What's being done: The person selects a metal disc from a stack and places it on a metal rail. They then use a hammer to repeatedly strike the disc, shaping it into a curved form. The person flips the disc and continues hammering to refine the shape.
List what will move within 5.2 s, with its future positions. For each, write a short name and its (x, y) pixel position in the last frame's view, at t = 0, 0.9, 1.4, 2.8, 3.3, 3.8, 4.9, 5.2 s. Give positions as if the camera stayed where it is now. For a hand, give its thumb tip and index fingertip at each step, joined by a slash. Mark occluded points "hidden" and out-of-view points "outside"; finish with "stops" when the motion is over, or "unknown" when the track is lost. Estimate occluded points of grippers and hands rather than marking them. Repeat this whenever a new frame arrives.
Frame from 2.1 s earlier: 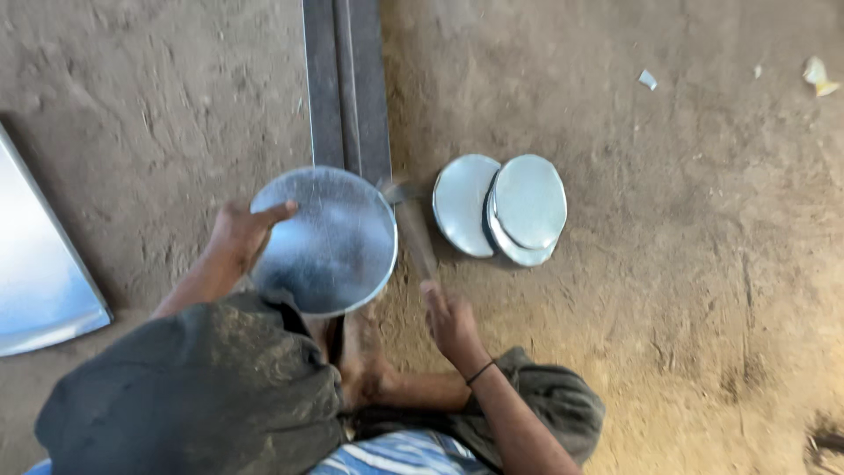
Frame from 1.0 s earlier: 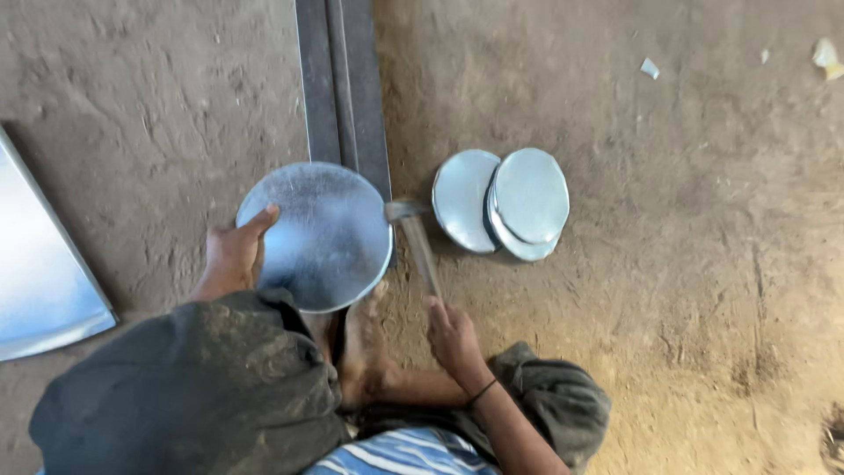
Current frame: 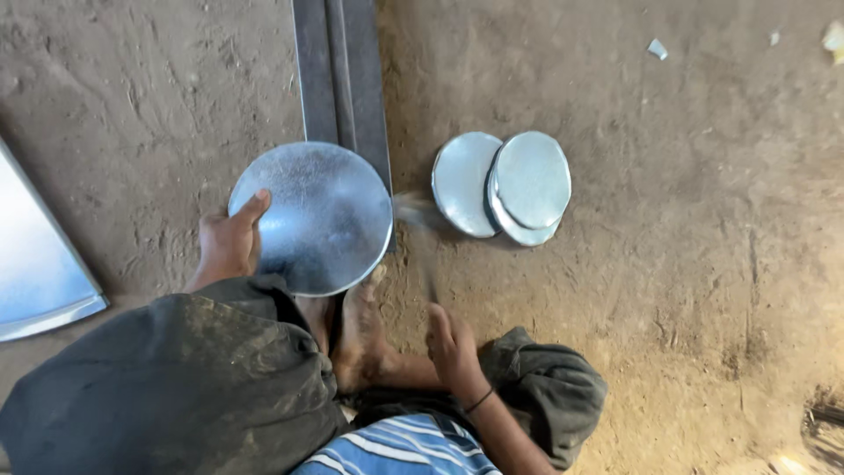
wooden-handled hammer: (426, 256) (405, 194) (401, 221) (413, 200) (428, 190) (435, 239) (486, 257) (459, 218)
left hand: (258, 194)/(258, 197) (275, 183)/(271, 188) (266, 210)/(274, 214) (295, 181)/(270, 194) (283, 182)/(261, 214) (272, 185)/(262, 209) (261, 192)/(259, 201) (261, 190)/(259, 198)
right hand: (438, 310)/(427, 323) (420, 237)/(420, 263) (418, 273)/(414, 290) (431, 254)/(425, 272) (441, 260)/(435, 282) (439, 271)/(427, 291) (451, 289)/(446, 314) (453, 267)/(446, 293)

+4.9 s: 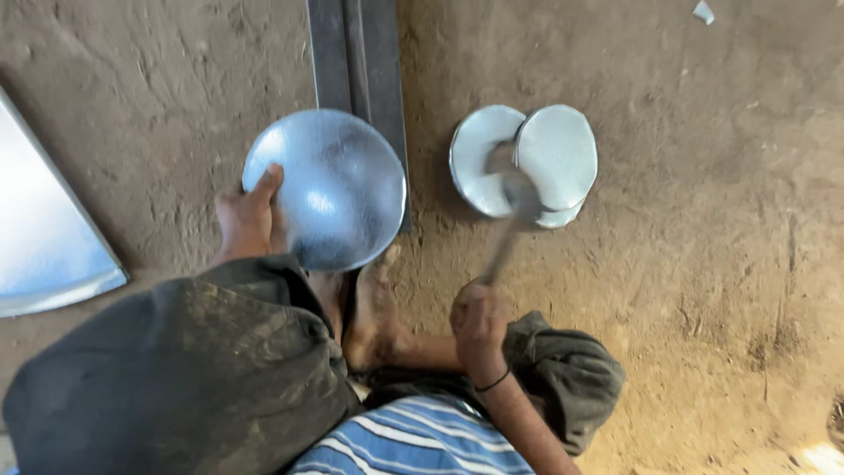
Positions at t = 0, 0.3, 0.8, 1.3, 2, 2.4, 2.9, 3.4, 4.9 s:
round shiny metal disc: (324, 190) (325, 189) (329, 190) (330, 188) (328, 197) (332, 197) (331, 193) (325, 187) (332, 169)
wooden-handled hammer: (505, 240) (478, 199) (426, 164) (410, 168) (487, 203) (493, 192) (446, 204) (458, 236) (427, 300)
left hand: (274, 169)/(272, 178) (274, 167)/(272, 175) (282, 165)/(278, 179) (281, 157)/(279, 170) (292, 161)/(282, 167) (291, 162)/(282, 172) (285, 162)/(272, 182) (277, 158)/(275, 169) (329, 65)/(314, 112)
right hand: (468, 272)/(462, 297) (470, 249)/(463, 276) (437, 220)/(433, 248) (424, 216)/(424, 243) (460, 258)/(449, 275) (472, 239)/(460, 263) (454, 262)/(451, 286) (459, 288)/(450, 312) (392, 80)/(394, 121)

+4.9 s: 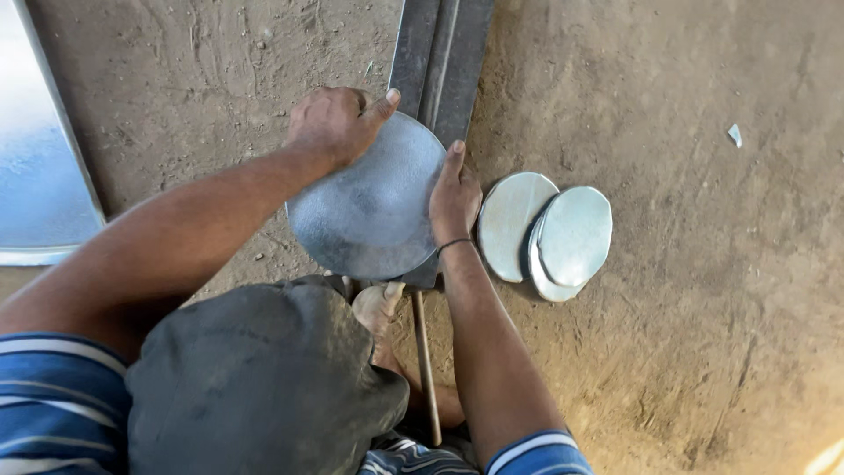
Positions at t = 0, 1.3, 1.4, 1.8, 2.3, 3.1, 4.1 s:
round shiny metal disc: (368, 198) (368, 235) (371, 239) (378, 209) (376, 211) (363, 236) (367, 240)
left hand: (400, 101)/(365, 135) (358, 124)/(340, 176) (356, 117)/(337, 170) (309, 156)/(326, 190) (415, 96)/(379, 150) (417, 135)/(370, 172) (424, 155)/(375, 141)
right hand: (458, 133)/(440, 164) (446, 158)/(436, 196) (449, 161)/(444, 212) (504, 174)/(480, 183) (464, 139)/(441, 179) (452, 134)/(436, 176) (449, 141)/(440, 161)

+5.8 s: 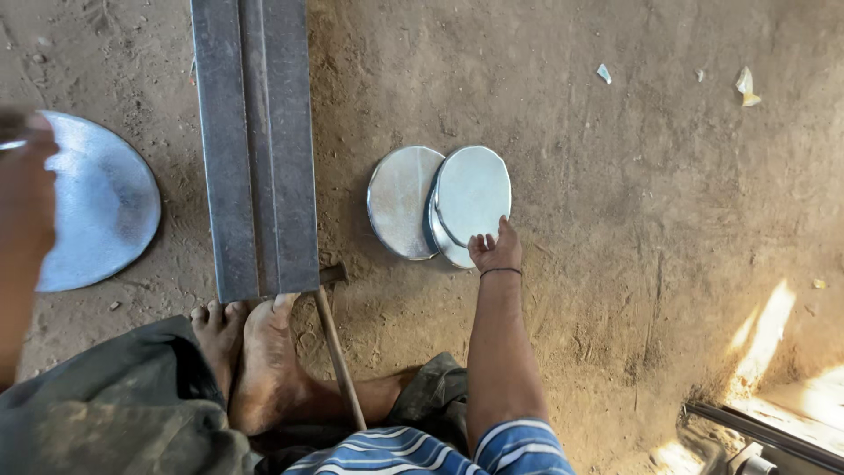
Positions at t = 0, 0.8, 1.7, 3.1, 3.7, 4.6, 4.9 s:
round shiny metal disc: (473, 195) (502, 168) (247, 203) (227, 202) (216, 201) (219, 194) (221, 194)
wooden-handled hammer: (338, 354) (338, 354) (398, 286) (384, 213) (352, 242) (392, 251) (369, 270)
right hand: (504, 210)/(491, 225) (513, 192)/(508, 189) (385, 328)/(386, 302) (387, 274)/(370, 301) (397, 290)/(373, 309) (382, 323)/(366, 349) (376, 335)/(362, 363)

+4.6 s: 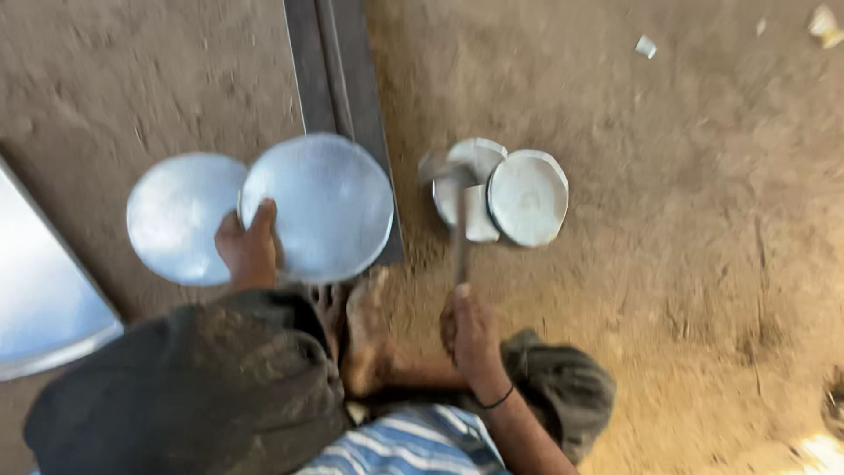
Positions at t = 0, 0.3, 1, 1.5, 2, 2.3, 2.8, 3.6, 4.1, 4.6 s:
round shiny metal disc: (316, 208) (317, 208) (317, 233) (330, 230) (329, 228) (324, 229) (316, 226) (312, 219) (312, 217) (312, 210)
wooden-handled hammer: (460, 227) (443, 246) (409, 290) (421, 221) (458, 184) (428, 206) (488, 205) (506, 245) (422, 256) (472, 244)
left hand: (268, 202)/(261, 209) (267, 202)/(262, 207) (261, 213)/(262, 215) (305, 200)/(290, 203) (295, 198)/(286, 203) (288, 201)/(284, 200) (274, 204)/(268, 205) (264, 202)/(259, 205) stops
right hand: (460, 294)/(449, 320) (456, 305)/(447, 332) (426, 328)/(428, 353) (440, 262)/(439, 290) (455, 251)/(443, 274) (447, 261)/(436, 282) (458, 268)/(449, 291) (469, 285)/(452, 306) (446, 303)/(439, 328) (463, 313)/(448, 334)

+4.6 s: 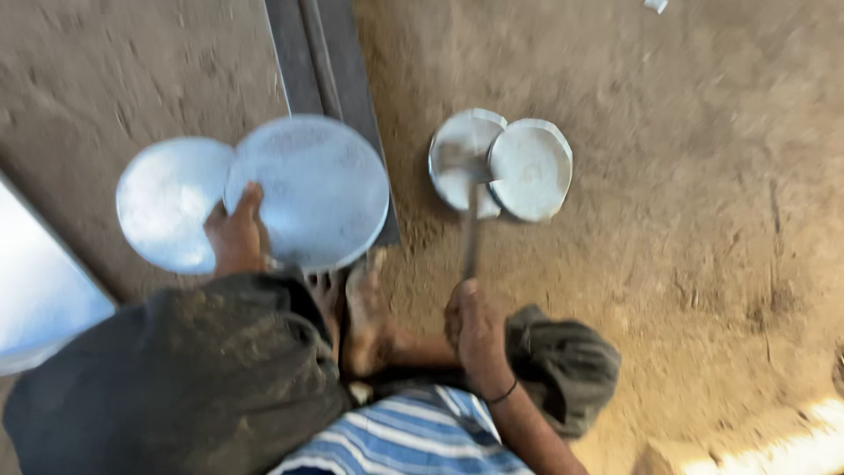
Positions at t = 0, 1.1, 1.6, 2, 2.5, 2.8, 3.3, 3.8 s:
round shiny metal disc: (307, 193) (313, 213) (321, 202) (322, 202) (318, 201) (315, 201) (312, 197) (309, 188)
wooden-handled hammer: (471, 222) (407, 252) (415, 168) (460, 146) (431, 186) (470, 184) (414, 204) (456, 174)
left hand: (252, 184)/(252, 187) (264, 192)/(259, 193) (290, 171)/(268, 177) (289, 171)/(270, 181) (281, 173)/(267, 179) (274, 173)/(264, 182) (269, 172)/(263, 174) (258, 170)/(255, 175)
right hand: (464, 292)/(450, 314) (435, 298)/(435, 323) (433, 232)/(431, 263) (448, 214)/(438, 243) (443, 229)/(438, 252) (449, 229)/(444, 260) (437, 241)/(434, 270) (454, 241)/(445, 269)

